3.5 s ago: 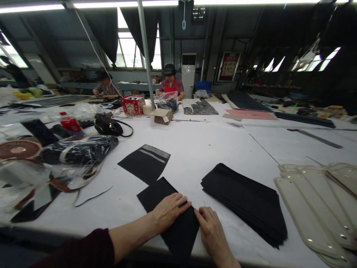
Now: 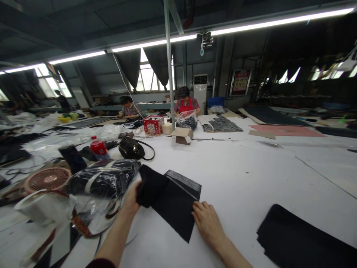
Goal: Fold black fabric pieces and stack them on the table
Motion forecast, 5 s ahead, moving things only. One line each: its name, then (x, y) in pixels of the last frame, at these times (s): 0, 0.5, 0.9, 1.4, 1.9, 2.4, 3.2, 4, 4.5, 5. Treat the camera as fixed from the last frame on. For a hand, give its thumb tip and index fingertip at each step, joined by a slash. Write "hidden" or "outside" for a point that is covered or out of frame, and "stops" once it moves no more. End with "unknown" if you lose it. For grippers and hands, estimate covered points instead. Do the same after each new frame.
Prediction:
black fabric piece: (167, 201) (196, 242) outside outside outside outside outside outside outside outside
right hand: (196, 212)/(192, 211) (203, 205)/(199, 210) (235, 256)/(236, 265) (229, 254)/(221, 248) (228, 264)/(218, 245) (225, 264)/(216, 247) (225, 263)/(214, 244) (221, 258)/(210, 239) (221, 254)/(210, 238) (227, 265)/(216, 248)

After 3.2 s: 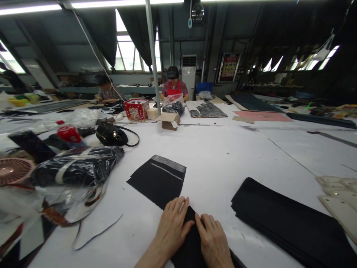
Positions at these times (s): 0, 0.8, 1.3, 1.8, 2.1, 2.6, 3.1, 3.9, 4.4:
black fabric piece: (194, 246) (194, 247) (194, 249) (196, 254) (198, 256) (198, 261) (202, 266) outside outside
left hand: (190, 221)/(191, 202) (184, 221)/(192, 211) (185, 220)/(194, 209) (189, 222)/(196, 210) (191, 227)/(200, 215) (198, 232)/(207, 221) (202, 239)/(215, 230) (212, 256)/(232, 251) outside/(243, 265)
right hand: (204, 227)/(195, 214) (201, 224)/(192, 211) (200, 221)/(191, 210) (205, 228)/(197, 217) (210, 233)/(201, 220) (216, 242)/(206, 229) (227, 255)/(216, 241) outside/(234, 266) outside

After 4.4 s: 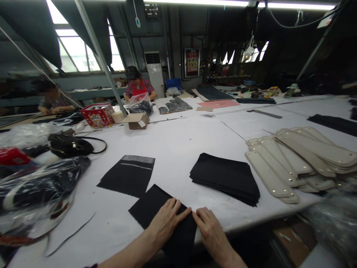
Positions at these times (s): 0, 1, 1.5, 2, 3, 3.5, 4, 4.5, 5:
black fabric piece: (168, 223) hidden hidden (222, 180) (213, 170) stops
black fabric piece: (127, 177) (127, 177) (127, 177) (127, 177) (127, 177) (126, 179) (139, 196) (170, 212) (175, 211)

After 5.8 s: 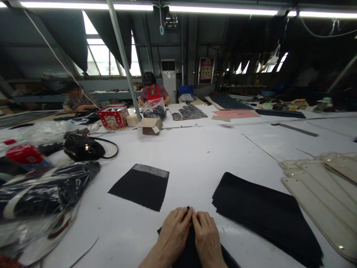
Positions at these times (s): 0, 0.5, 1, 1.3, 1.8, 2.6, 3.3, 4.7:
black fabric piece: (191, 246) (190, 244) (190, 246) (187, 247) (190, 249) (191, 248) (191, 246) (194, 254)
left hand: (188, 223)/(195, 209) (187, 223)/(194, 209) (185, 221)/(189, 206) (181, 215)/(189, 204) (183, 218)/(191, 208) (186, 215)/(193, 205) (189, 222)/(201, 212) (207, 249)/(226, 242)
right hand: (197, 223)/(191, 211) (198, 223)/(190, 212) (197, 222)/(189, 214) (191, 215)/(185, 209) (200, 223)/(191, 213) (201, 220)/(193, 215) (215, 236)/(205, 230) outside/(229, 256)

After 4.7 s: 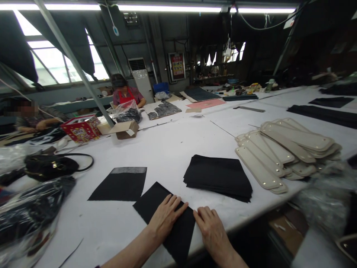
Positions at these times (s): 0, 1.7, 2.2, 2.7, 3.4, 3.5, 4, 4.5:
black fabric piece: (167, 220) (218, 176) (212, 172) stops
black fabric piece: (121, 185) (121, 185) (121, 185) (121, 192) (121, 197) (121, 196) (64, 202) outside
left hand: (177, 213)/(190, 204) (200, 159)/(203, 159) (184, 163)/(183, 156) (129, 189)/(131, 191) (128, 196)/(133, 196) (129, 195)/(132, 195) unknown
right hand: (200, 220)/(192, 212) (231, 161)/(222, 159) unknown

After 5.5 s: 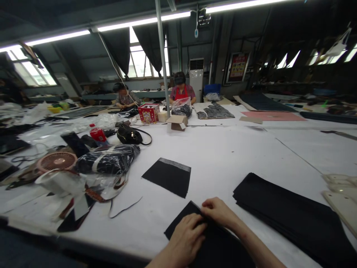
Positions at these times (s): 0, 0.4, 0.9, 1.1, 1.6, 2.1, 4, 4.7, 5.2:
black fabric piece: (209, 240) (199, 231) (187, 218) (186, 221) (184, 231) (191, 221) (173, 207) (195, 236) (202, 245)
left hand: (202, 240)/(209, 227) (197, 229)/(199, 212) (198, 232)/(197, 211) unknown
right hand: (202, 210)/(203, 213) (201, 209)/(196, 207) (199, 207)/(198, 205) unknown

